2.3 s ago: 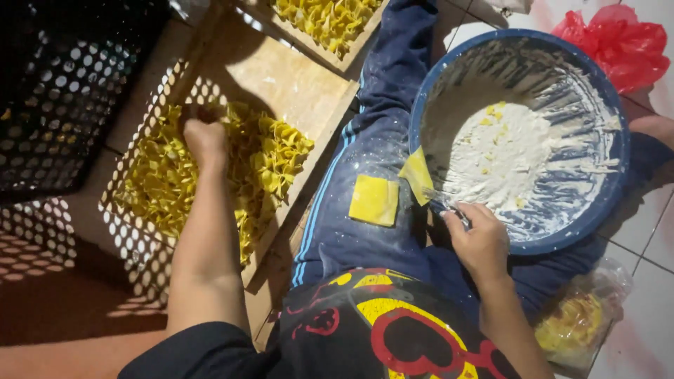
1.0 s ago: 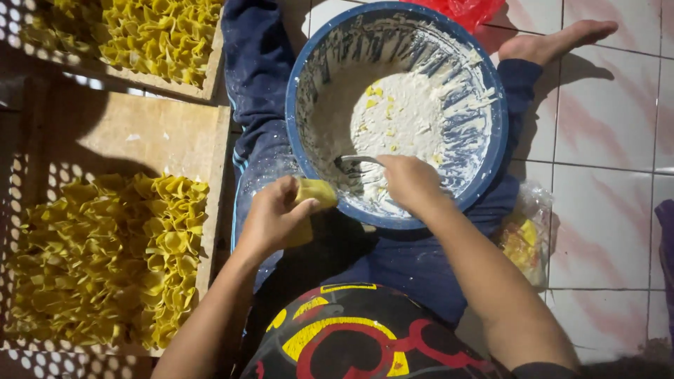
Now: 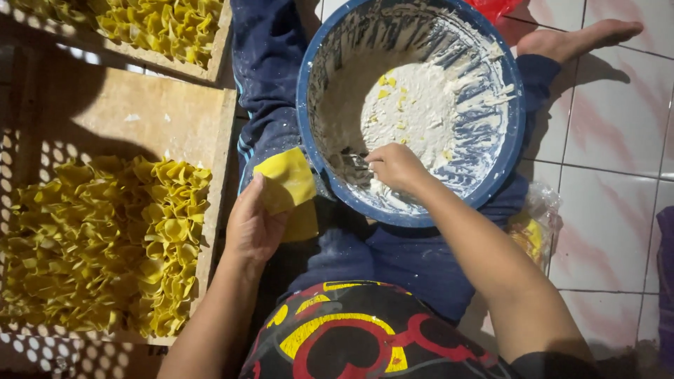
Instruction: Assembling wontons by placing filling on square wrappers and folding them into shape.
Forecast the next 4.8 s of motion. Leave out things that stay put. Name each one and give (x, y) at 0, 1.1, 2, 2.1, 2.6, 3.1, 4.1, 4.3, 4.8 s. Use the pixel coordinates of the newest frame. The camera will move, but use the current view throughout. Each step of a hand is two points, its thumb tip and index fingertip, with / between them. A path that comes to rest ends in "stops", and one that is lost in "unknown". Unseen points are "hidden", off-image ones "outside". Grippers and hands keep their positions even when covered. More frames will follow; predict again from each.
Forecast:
metal fork: (361, 160) (342, 176) (346, 172) (347, 166) (325, 193) (347, 161) (354, 177) (352, 176) (349, 172)
yellow wonton wrapper: (284, 180) (310, 172) (319, 183) (322, 177) (327, 187) (335, 180) (153, 179) (85, 177) hidden
left hand: (258, 183)/(271, 178) (278, 164)/(296, 163) (298, 167)/(327, 162) (311, 179)/(327, 172) (332, 199)/(330, 173) (333, 185)/(330, 169) (160, 179)/(149, 171) (104, 182)/(100, 182) (102, 182)/(97, 186)
right hand: (374, 167)/(368, 165) (364, 185)/(352, 174) (339, 173)/(338, 174) (340, 170)/(343, 170) (341, 182)/(329, 181) (348, 179)/(344, 172) (356, 181)/(352, 179) stops

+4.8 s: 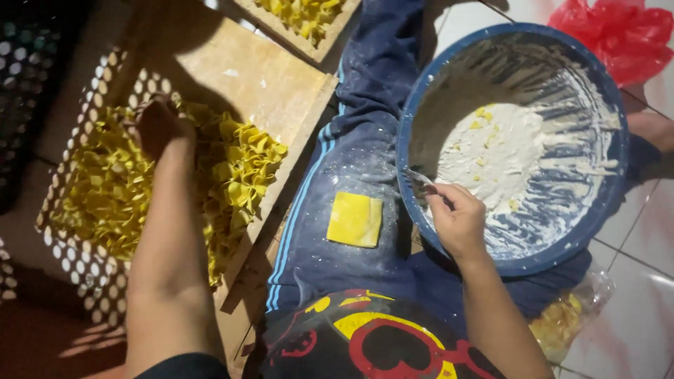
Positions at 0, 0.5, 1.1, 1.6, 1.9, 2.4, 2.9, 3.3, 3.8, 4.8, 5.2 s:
metal fork: (427, 183) (434, 175) (388, 197) (382, 195) (380, 188) (389, 208) (450, 158) (436, 154) (434, 166) (447, 193) (422, 205)
yellow wonton wrapper: (355, 219) (359, 202) (362, 201) (357, 194) (318, 175) (359, 204) (337, 180) (358, 195) (356, 197) (377, 165) (415, 185)
yellow wonton wrapper: hidden hidden hidden hidden (351, 193) (353, 203) (354, 212) stops
left hand: (178, 111)/(173, 112) (375, 230)/(375, 216) (356, 201)/(356, 192) (353, 203)/(354, 198) (312, 171)/(319, 167) (361, 208)/(361, 206) (332, 166)/(333, 160) (352, 180)/(358, 179) (349, 180)/(358, 177) (355, 146)/(369, 152) (403, 168)/(405, 190)
right hand: (429, 195)/(426, 191) (436, 189)/(437, 182) (388, 215)/(386, 203) (364, 209)/(365, 208) (374, 210)/(376, 209) (379, 217)/(381, 217) (473, 181)/(462, 166) (450, 162)/(443, 165) (445, 175)/(436, 172) (464, 210)/(459, 194) (431, 202)/(434, 198)

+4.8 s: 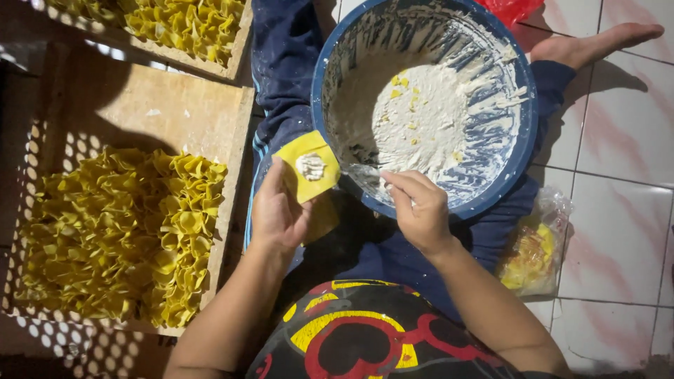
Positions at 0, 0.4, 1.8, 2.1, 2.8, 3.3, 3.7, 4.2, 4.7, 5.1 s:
metal fork: (371, 174) (341, 195) (365, 171) (359, 174) (339, 191) (346, 182) (349, 184) (374, 130) (374, 148) (367, 152)
yellow wonton wrapper: (309, 166) (340, 176) (344, 193) (339, 188) (315, 201) (72, 166) hidden hidden hidden hidden
left hand: (274, 156)/(293, 157) (319, 164)/(332, 184) (332, 192)/(333, 182) (333, 191)/(329, 182) (322, 210)/(322, 189) (101, 170)/(85, 161) (75, 160)/(58, 157) (317, 245)/(318, 236) (324, 252)/(332, 237) (326, 241)/(323, 237)
right hand: (392, 185)/(380, 172) (349, 189)/(351, 184) (363, 187)/(358, 177) (355, 191)/(354, 184) (341, 199)/(337, 187) (356, 185)/(352, 185) (362, 191)/(356, 183) (395, 146)/(388, 146) (386, 163)/(385, 165) (373, 160)/(368, 162)

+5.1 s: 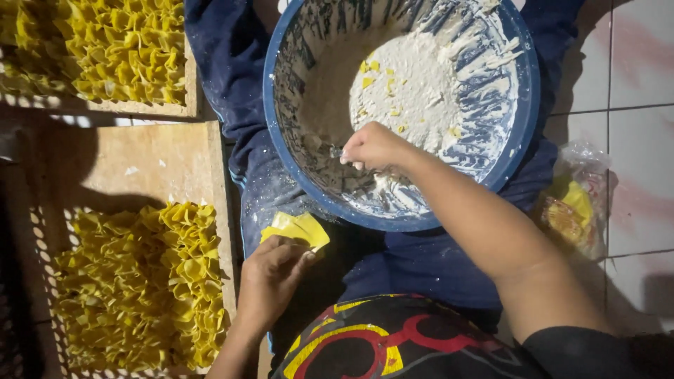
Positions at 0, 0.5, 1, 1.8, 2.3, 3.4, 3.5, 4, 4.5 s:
metal fork: (339, 153) (336, 144) (298, 163) (298, 187) (305, 210) (310, 202) (307, 205) (323, 175) (320, 182)
yellow wonton wrapper: (289, 232) (266, 217) (283, 172) (300, 208) (302, 195) (306, 190) (309, 192) (164, 225) (63, 253)
left hand: (311, 259)/(308, 255) (241, 222)/(251, 214) (245, 170)/(265, 180) (293, 189)/(305, 187) (307, 200)/(305, 181) (306, 208)/(316, 192) (305, 211)/(316, 200) (152, 235)/(134, 230) (53, 261)/(34, 259)
right hand: (347, 159)/(345, 163) (348, 148)/(354, 156) (330, 170)/(316, 158) (305, 191)/(296, 169) (306, 205)/(295, 195) (313, 197)/(307, 195) (316, 197)/(304, 194) (337, 181)/(328, 180) (329, 185)/(324, 188)

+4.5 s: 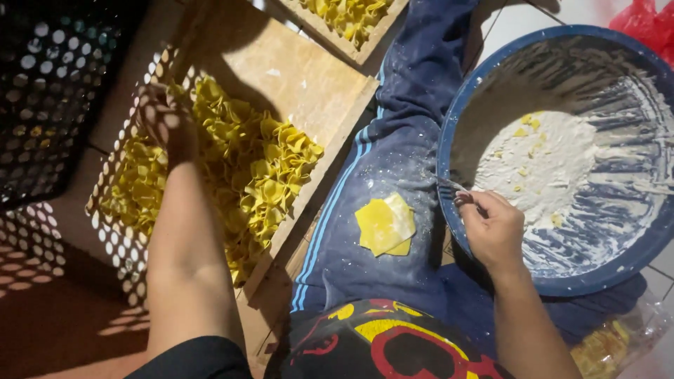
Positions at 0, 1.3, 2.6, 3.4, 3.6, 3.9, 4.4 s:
metal fork: (457, 193) (471, 167) (467, 149) (446, 196) (434, 207) (445, 194) (437, 213)
yellow wonton wrapper: (385, 224) (405, 206) (390, 178) (403, 157) (432, 180) (432, 206) (427, 196)
left hand: (171, 97)/(162, 84) (406, 222)/(407, 216) (377, 170)/(385, 167) (382, 144)/(396, 139) (409, 150)/(437, 150) (428, 188)/(445, 182) (424, 198)/(429, 186)
right hand: (462, 201)/(457, 200) (477, 177)/(469, 171) (480, 168)/(471, 160) (469, 204)/(471, 185) (452, 195)/(448, 192) (452, 195)/(453, 175) (452, 200)/(442, 198)

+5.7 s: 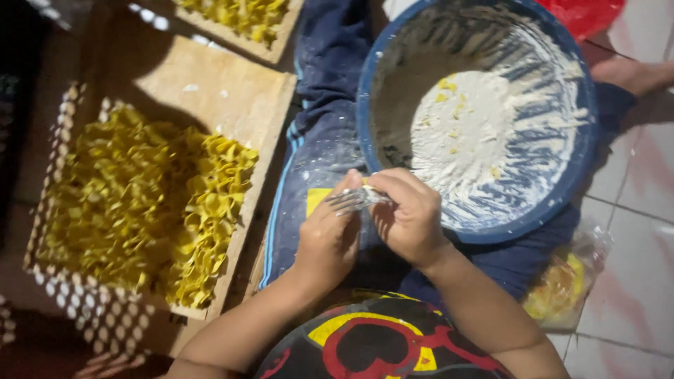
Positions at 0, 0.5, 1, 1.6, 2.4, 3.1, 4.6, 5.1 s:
metal fork: (358, 197) (388, 169) (391, 178) (419, 145) (410, 147) (409, 150) (381, 173) (377, 197)
yellow wonton wrapper: (364, 189) (221, 150) (88, 120) hidden hidden hidden hidden hidden
yellow wonton wrapper: (318, 201) (318, 201) (318, 201) (318, 201) (335, 206) (314, 174) (383, 190) (391, 186)
left hand: (355, 206)/(364, 197) (228, 156)/(223, 143) (91, 119)/(86, 111) (146, 124)/(132, 114) (346, 244)/(350, 233) (276, 157)/(295, 158) (380, 178)/(390, 184) (375, 206)/(379, 179)
right hand: (363, 193)/(363, 182) (395, 174)/(389, 170) (405, 190)/(394, 173) (435, 162)/(431, 155) (420, 157)/(419, 171) (411, 150)/(405, 150) (384, 175)/(386, 161) (399, 185)/(388, 181)

